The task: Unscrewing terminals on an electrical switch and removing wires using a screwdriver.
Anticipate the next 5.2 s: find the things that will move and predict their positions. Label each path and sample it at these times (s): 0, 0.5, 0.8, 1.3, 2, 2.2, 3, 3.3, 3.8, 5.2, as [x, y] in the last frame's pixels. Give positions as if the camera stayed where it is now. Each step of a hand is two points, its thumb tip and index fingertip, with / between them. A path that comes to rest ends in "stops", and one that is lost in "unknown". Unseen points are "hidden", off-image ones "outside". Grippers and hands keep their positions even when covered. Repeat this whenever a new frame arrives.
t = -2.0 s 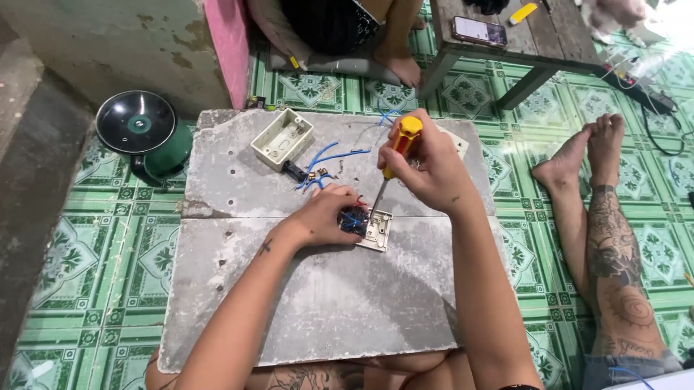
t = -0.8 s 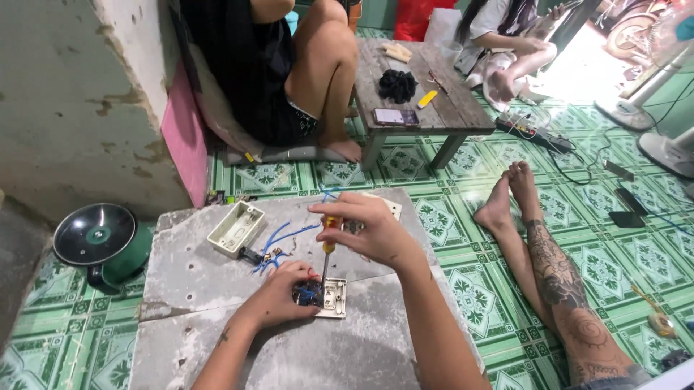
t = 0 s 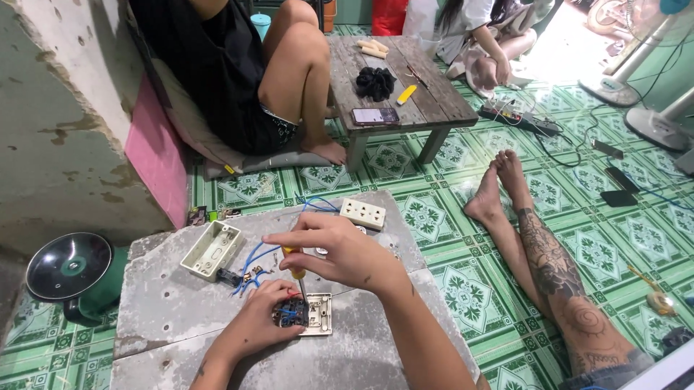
right hand: [288, 265]/[267, 242] [303, 256]/[272, 230] [306, 250]/[278, 225] [294, 263]/[273, 239] [291, 271]/[264, 239] [292, 270]/[267, 238] [301, 277]/[271, 234] [298, 288]/[267, 250] [298, 289]/[267, 254] [297, 288]/[273, 264]

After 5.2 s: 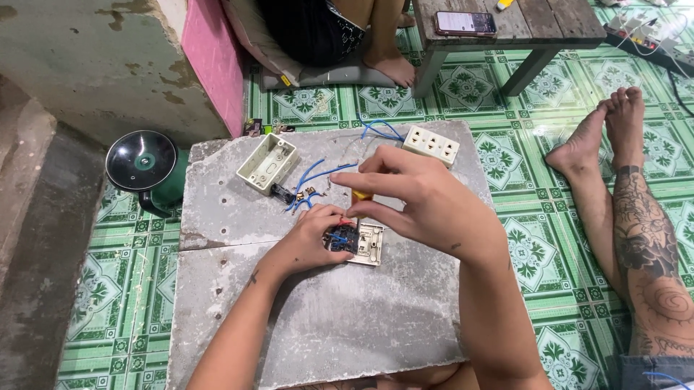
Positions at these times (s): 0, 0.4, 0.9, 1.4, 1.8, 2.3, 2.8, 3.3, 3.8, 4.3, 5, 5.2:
yellow and red screwdriver: [360, 203] [357, 204] [362, 201] [359, 203] [360, 202] [357, 212] [361, 204] [364, 200] [393, 188] [376, 189] [417, 224] [394, 209]
left hand: [346, 258]/[353, 227] [346, 258]/[351, 229] [346, 257]/[353, 227] [346, 257]/[351, 230] [346, 257]/[349, 232] [348, 257]/[352, 227] [348, 257]/[350, 229] [350, 260]/[353, 226] [350, 257]/[354, 221] [350, 268]/[352, 218] [318, 213]/[331, 204] [306, 200]/[310, 200]
right hand: [356, 209]/[334, 180] [363, 199]/[331, 161] [358, 213]/[329, 165] [361, 209]/[331, 163] [351, 197]/[344, 157] [351, 206]/[329, 175] [354, 195]/[337, 165] [354, 208]/[339, 177] [383, 188]/[381, 162] [386, 185]/[378, 183] [420, 241]/[418, 233] [393, 221]/[392, 218]

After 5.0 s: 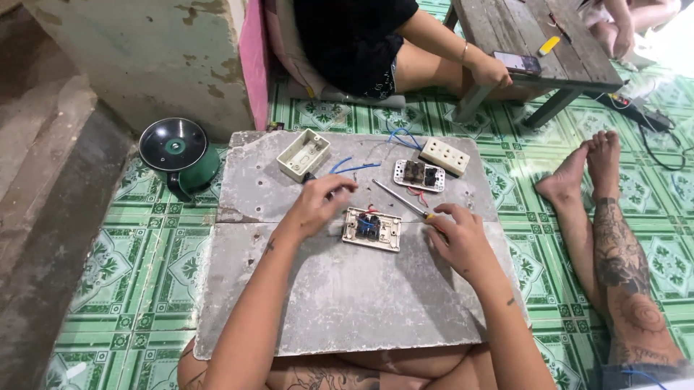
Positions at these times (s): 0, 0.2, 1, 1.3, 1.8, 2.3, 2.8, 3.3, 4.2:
yellow and red screwdriver: [427, 216] [409, 201] [431, 214] stops
cream switch plate with blue and red wires: [371, 229] [371, 229] [371, 229] [371, 229] [370, 226] [372, 229] [369, 233] [357, 233] [366, 226]
left hand: [348, 192]/[357, 188] [336, 182]/[339, 184] [331, 198]/[332, 194] [338, 194]/[341, 193] [348, 205]/[357, 202] [364, 242]/[368, 210] [349, 222]/[371, 195] [354, 210]/[366, 191] [356, 230]/[363, 231]
right hand: [428, 232]/[427, 225] [405, 213]/[404, 211] [381, 203]/[375, 199] [383, 204]/[376, 197] [384, 202]/[378, 197] [390, 217]/[377, 210] [389, 217]/[376, 211] [380, 224]/[372, 223] [378, 222]/[376, 219]

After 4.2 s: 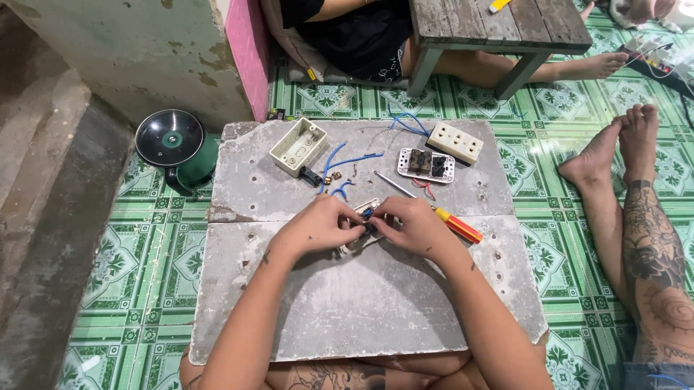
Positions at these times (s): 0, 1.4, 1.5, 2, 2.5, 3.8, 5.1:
left hand: [353, 232]/[362, 232] [363, 241]/[360, 205] [363, 241]/[361, 205] [363, 243]/[359, 207] [356, 244]/[358, 209] [364, 247]/[357, 214] [370, 259]/[361, 241]

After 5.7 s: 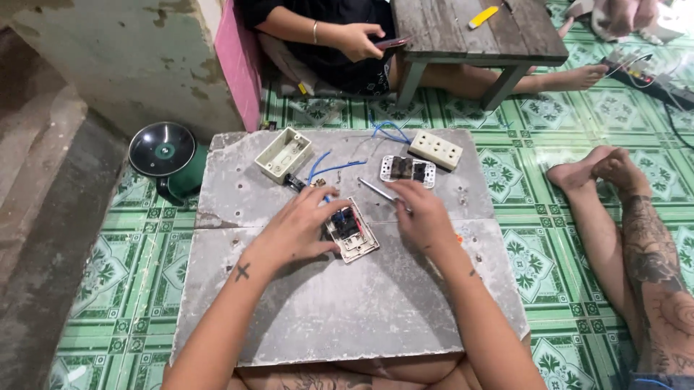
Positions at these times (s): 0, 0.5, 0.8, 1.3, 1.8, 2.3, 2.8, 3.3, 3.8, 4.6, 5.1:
cream switch plate with blue and red wires: [348, 229] [345, 228] [345, 230] [346, 229] [352, 226] [347, 219] [350, 207] [334, 207] [325, 203] [341, 214] [341, 214]
left hand: [336, 250]/[349, 203] [345, 249]/[353, 216] [349, 245]/[354, 216] [350, 230]/[355, 213] [355, 223]/[361, 206] [349, 215]/[350, 191] [338, 210]/[310, 176] [342, 215]/[319, 171] [333, 206]/[307, 172] [347, 220]/[330, 179] [347, 219]/[332, 181]
right hand: [398, 204]/[384, 187] [368, 188]/[360, 183] [360, 183]/[358, 183] [372, 211]/[372, 204] [369, 221]/[368, 215] [370, 214]/[369, 207] [376, 203]/[378, 198] [364, 209]/[366, 205] [370, 212]/[368, 192] [359, 216]/[358, 209] [361, 215]/[360, 211]

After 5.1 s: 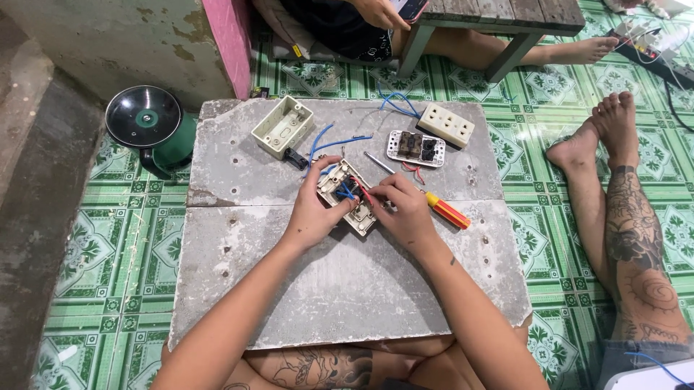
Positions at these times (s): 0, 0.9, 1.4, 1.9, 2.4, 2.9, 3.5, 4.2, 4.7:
cream switch plate with blue and red wires: [349, 196] [320, 172] [300, 160] [301, 159] [306, 161] [301, 158] [310, 164] [347, 200] [351, 209]
left hand: [357, 202]/[340, 160] [325, 171]/[301, 137] [293, 156]/[268, 130] [299, 155]/[271, 128] [309, 161]/[281, 133] [304, 159]/[275, 133] [310, 164]/[289, 141] [348, 212]/[350, 171] [342, 231]/[352, 168]
right hand: [369, 197]/[369, 193] [386, 182]/[388, 181] [389, 181]/[387, 179] [385, 186]/[387, 183] [387, 181]/[385, 177] [350, 164]/[349, 158] [355, 250]/[353, 244] [400, 175]/[402, 166] [397, 177]/[393, 171]

